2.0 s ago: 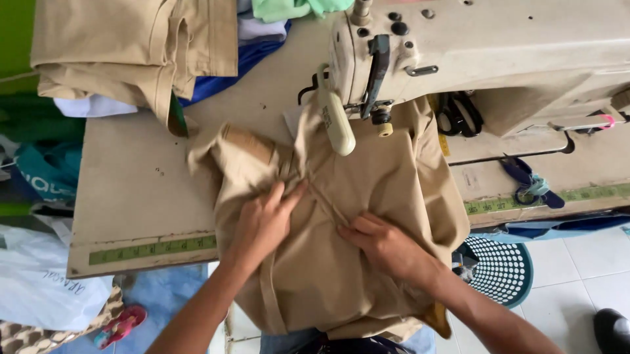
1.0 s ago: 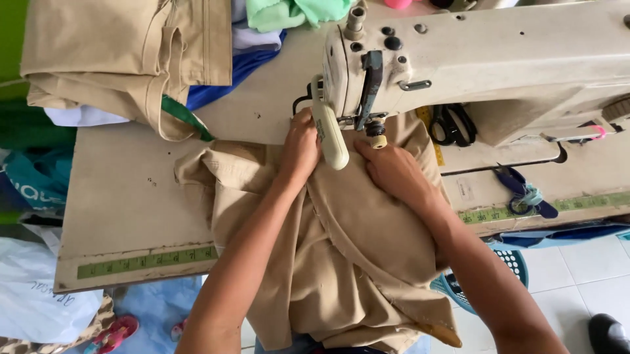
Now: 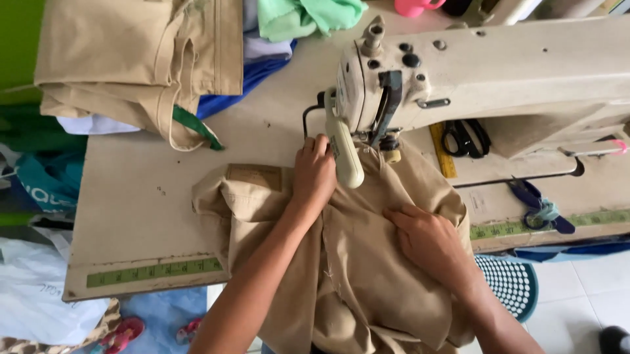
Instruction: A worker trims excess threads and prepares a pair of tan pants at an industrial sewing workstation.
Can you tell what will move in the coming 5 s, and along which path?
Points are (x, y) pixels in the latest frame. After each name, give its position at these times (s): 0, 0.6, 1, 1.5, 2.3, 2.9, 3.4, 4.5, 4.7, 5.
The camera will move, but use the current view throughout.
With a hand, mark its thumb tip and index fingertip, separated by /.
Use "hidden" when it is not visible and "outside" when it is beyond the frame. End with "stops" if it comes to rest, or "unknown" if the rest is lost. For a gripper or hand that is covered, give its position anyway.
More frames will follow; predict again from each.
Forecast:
tan pants with white pocket lining: (340, 251) (337, 240) (339, 239) (344, 245) (329, 267) (329, 297) (329, 318) (354, 290) (347, 285) (329, 306)
left hand: (327, 162)/(328, 158) (326, 131)/(331, 125) (329, 122)/(329, 120) (327, 128)/(329, 117) (278, 201)/(272, 206) (240, 299)/(247, 303) (108, 151)/(116, 144) (222, 301)/(235, 282) (212, 296)/(220, 286) outside/(144, 320)
right hand: (399, 229)/(387, 219) (358, 178)/(354, 156) (353, 184)/(356, 171) (361, 170)/(356, 147) (445, 270)/(435, 240) (454, 353)/(459, 313) (598, 204)/outside (528, 289)/(534, 295) (441, 283)/(482, 271) (599, 306)/(593, 314)

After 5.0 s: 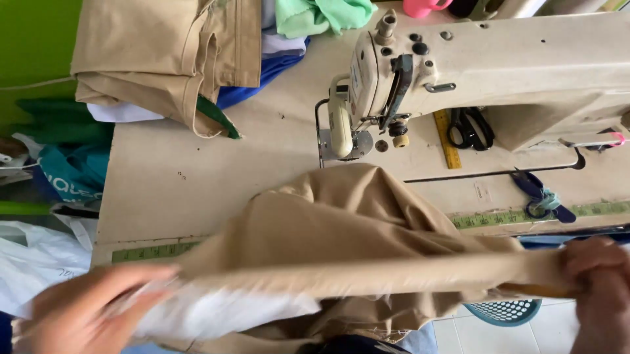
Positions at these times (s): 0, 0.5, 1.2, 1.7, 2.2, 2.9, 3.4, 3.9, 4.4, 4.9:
tan pants with white pocket lining: (335, 261) (359, 252) (332, 251) (325, 247) (324, 239) (317, 244) (318, 246) (331, 264) (321, 262) (329, 269)
left hand: (170, 295)/(174, 260) (301, 196)/(283, 203) (238, 213)/(243, 206) (251, 188)/(255, 198) (228, 164)/(235, 172) (229, 172)/(232, 188) (218, 174)/(203, 195) (243, 269)/(247, 251) (211, 275)/(199, 271) (242, 259)/(240, 247)
right hand: (584, 270)/(578, 276) (323, 217)/(331, 181) (261, 207)/(255, 188) (345, 183)/(337, 196) (567, 217)/(562, 216) (318, 165)/(315, 174) (524, 194)/(522, 185) (288, 269)/(293, 265) (373, 263)/(362, 244) (294, 249)/(287, 235)

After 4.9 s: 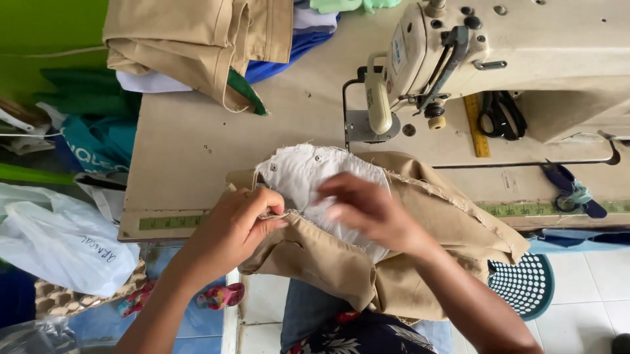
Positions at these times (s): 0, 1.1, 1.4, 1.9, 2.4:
tan pants with white pocket lining: (369, 236) (372, 229) (372, 225) (374, 222) (382, 219)
left hand: (282, 222)/(281, 210) (289, 195)/(301, 170) (286, 197)/(294, 157) (305, 183)/(313, 154) (317, 189)/(330, 143)
right hand: (337, 214)/(328, 201) (300, 203)/(299, 212) (313, 208)/(317, 196) (337, 187)/(342, 188) (326, 179)/(330, 180)

